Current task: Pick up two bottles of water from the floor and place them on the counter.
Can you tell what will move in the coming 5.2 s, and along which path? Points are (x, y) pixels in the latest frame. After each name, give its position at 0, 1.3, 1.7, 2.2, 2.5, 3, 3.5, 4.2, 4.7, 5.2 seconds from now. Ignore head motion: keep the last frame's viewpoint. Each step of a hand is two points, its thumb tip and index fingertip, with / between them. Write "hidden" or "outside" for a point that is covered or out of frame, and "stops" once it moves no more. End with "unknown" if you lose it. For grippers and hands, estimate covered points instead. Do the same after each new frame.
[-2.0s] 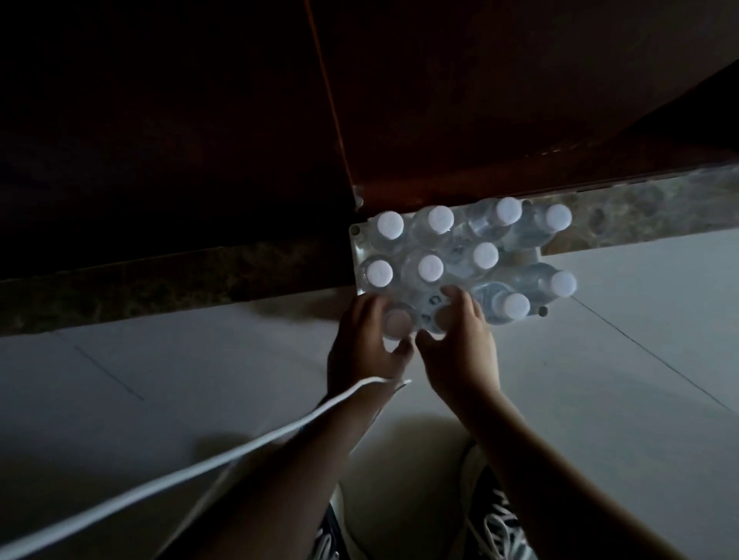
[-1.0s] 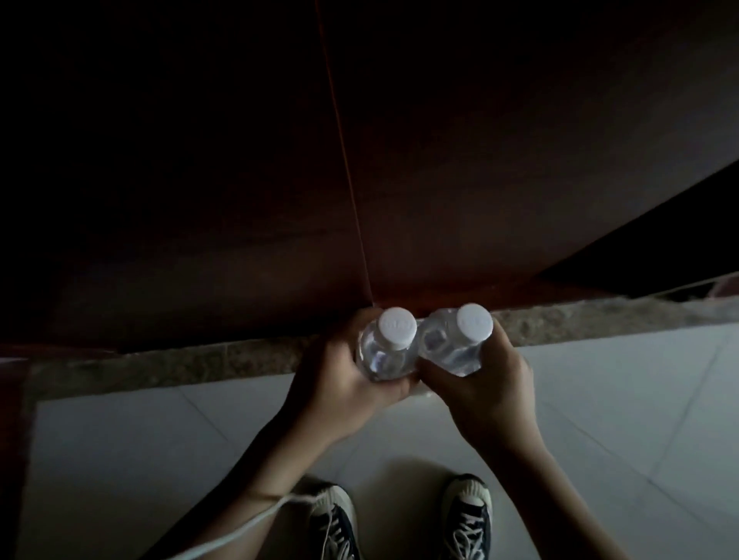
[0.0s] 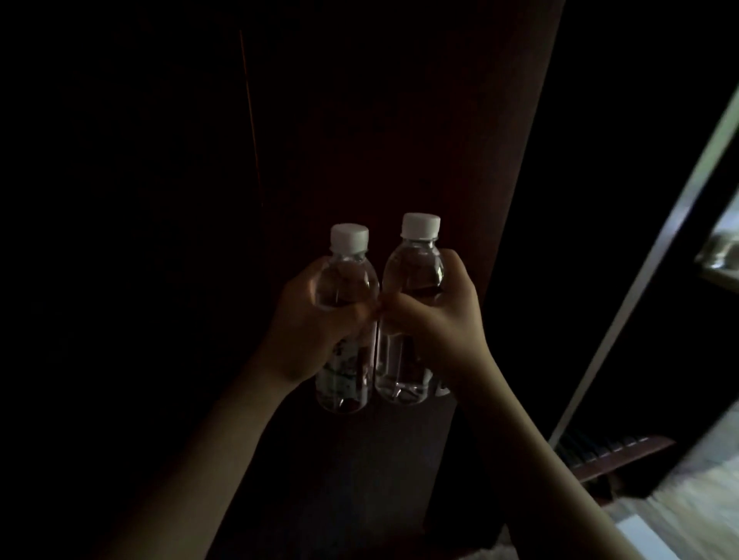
clear water bottle with white cap: (345, 323) outside outside outside outside outside outside outside outside outside
clear water bottle with white cap: (410, 312) hidden outside outside outside outside outside outside outside outside

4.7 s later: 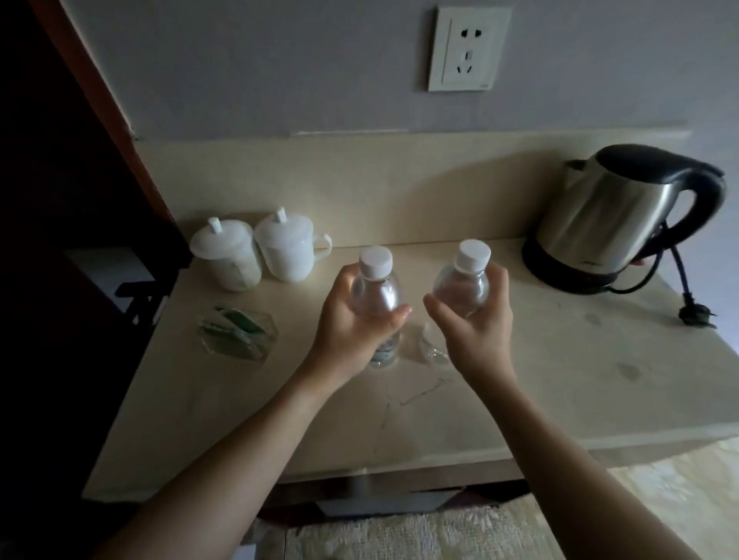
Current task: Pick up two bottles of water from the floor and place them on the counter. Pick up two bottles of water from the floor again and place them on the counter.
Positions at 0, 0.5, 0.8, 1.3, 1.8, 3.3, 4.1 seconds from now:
clear water bottle with white cap: (376, 307) (380, 309) (395, 251) (407, 224) (412, 212) hidden hidden
clear water bottle with white cap: (456, 300) (459, 310) (474, 257) (461, 226) (452, 213) hidden hidden
left hand: (408, 310)/(380, 278) (400, 349)/(377, 313) (418, 292)/(390, 264) (425, 264)/(406, 238) (433, 247)/(402, 230) outside unknown
right hand: (428, 301)/(464, 267) (426, 347)/(449, 320) (438, 290)/(470, 272) (439, 263)/(454, 247) (426, 252)/(447, 242) outside unknown

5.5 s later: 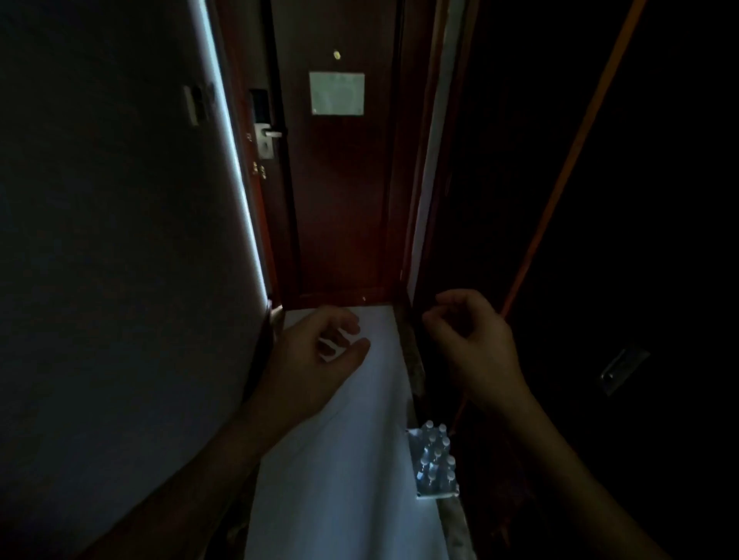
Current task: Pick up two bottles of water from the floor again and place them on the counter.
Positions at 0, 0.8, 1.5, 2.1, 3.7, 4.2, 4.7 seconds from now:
clear water bottle with white cap: hidden hidden (429, 436) (429, 436) (477, 382) (513, 246) (521, 179)
clear water bottle with white cap: hidden hidden (436, 442) (436, 442) (491, 397) (501, 322) (519, 189)
left hand: (367, 342)/(362, 326) (424, 216)/(426, 207) (463, 258)/(468, 258) (445, 374)/(455, 367) (468, 387)/(480, 380) (516, 244)/(540, 247) (534, 181)/(548, 176)
right hand: (425, 316)/(434, 298) (454, 205)/(461, 199) (490, 265)/(495, 261) (464, 393)/(469, 390) (477, 388)/(494, 399) unknown

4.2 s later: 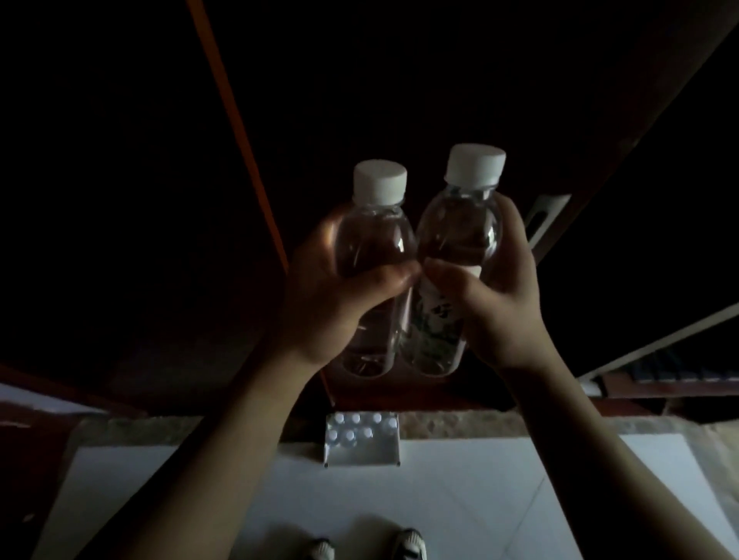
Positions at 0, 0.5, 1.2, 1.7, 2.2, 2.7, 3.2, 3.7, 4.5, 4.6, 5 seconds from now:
clear water bottle with white cap: (374, 271) hidden hidden hidden hidden hidden hidden hidden outside outside outside
clear water bottle with white cap: (445, 363) hidden hidden hidden hidden hidden hidden hidden outside outside outside
left hand: (409, 271)/(390, 216) (655, 5)/outside unknown

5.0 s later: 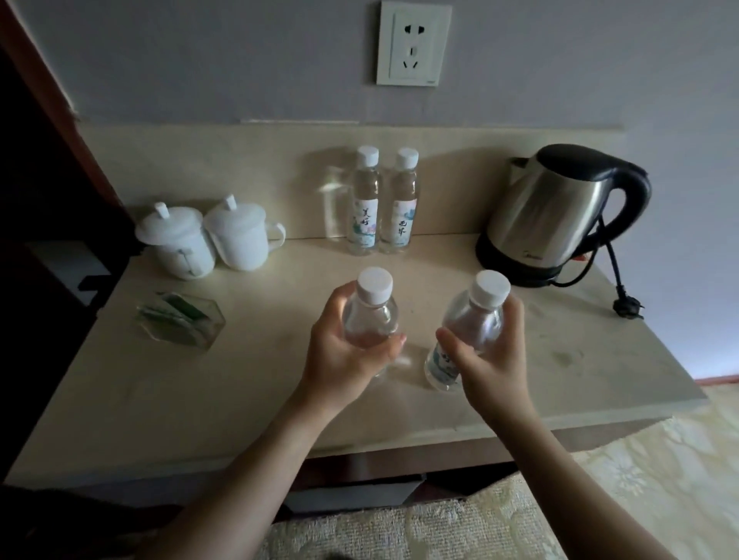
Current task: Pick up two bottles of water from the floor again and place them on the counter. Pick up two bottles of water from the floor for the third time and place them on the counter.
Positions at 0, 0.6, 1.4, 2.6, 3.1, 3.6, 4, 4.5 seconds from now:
clear water bottle with white cap: (371, 323) (355, 295) (349, 222) (333, 195) (336, 192) (336, 192) hidden hidden
clear water bottle with white cap: (465, 331) (468, 308) (451, 217) (438, 194) (440, 196) (440, 196) hidden hidden
left hand: (399, 338)/(370, 294) (379, 343)/(346, 320) (366, 271)/(337, 250) (344, 244)/(329, 231) (358, 243)/(316, 223) (181, 274)/(170, 286) unknown
right hand: (442, 334)/(476, 293) (428, 355)/(454, 317) (428, 263)/(447, 255) (423, 235)/(433, 224) (422, 239)/(448, 214) (289, 237)/(293, 225) outside unknown

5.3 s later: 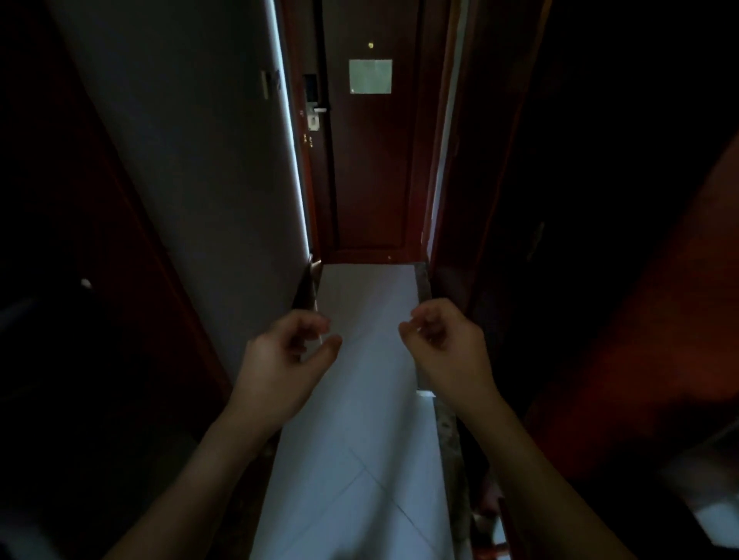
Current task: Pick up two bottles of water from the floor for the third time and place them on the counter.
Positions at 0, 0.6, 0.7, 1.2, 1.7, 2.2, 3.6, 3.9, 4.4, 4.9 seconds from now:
clear water bottle with white cap: hidden hidden hidden (428, 361) (428, 361) (428, 361) (429, 355) (427, 337) (450, 248) (462, 179)
clear water bottle with white cap: hidden hidden hidden (433, 371) (433, 371) (433, 371) (430, 367) (434, 349) (472, 260) (488, 183)
left hand: (339, 339)/(332, 330) (348, 199)/(345, 190) (352, 194)/(351, 186) (397, 166)/(396, 160) (429, 180)/(430, 177) (440, 208)/(443, 205) (426, 350)/(432, 347) (427, 331)/(432, 327) (449, 237)/(455, 238) (462, 157)/(467, 171)
right hand: (402, 326)/(410, 320) (378, 196)/(381, 189) (384, 192)/(387, 185) (418, 172)/(421, 166) (443, 188)/(444, 181) (456, 221)/(459, 219) (427, 350)/(438, 356) (429, 331)/(439, 335) (466, 240)/(469, 240) (489, 152)/(493, 156)

